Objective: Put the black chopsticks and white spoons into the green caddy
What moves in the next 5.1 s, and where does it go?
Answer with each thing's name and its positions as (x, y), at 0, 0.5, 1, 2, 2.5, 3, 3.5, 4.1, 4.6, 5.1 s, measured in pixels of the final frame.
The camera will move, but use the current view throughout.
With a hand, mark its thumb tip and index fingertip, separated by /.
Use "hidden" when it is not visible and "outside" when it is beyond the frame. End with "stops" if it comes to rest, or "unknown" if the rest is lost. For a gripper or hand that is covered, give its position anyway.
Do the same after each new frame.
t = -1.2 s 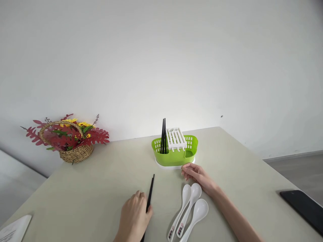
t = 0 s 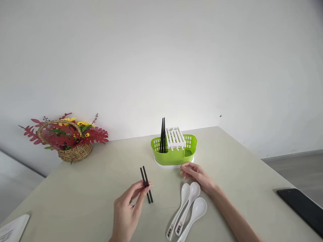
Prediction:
pair of black chopsticks: (146, 185) (153, 171) (160, 164) (161, 164) (158, 166) (121, 130) (156, 136) (160, 137) stops
left hand: (149, 189)/(150, 186) (151, 167)/(150, 167) (160, 162)/(159, 162) (159, 164)/(158, 165) (155, 165)/(156, 167) (124, 130)/(120, 130) (160, 132)/(156, 135) (152, 136)/(150, 135) (174, 186)/(174, 187) (196, 201)/(186, 191)

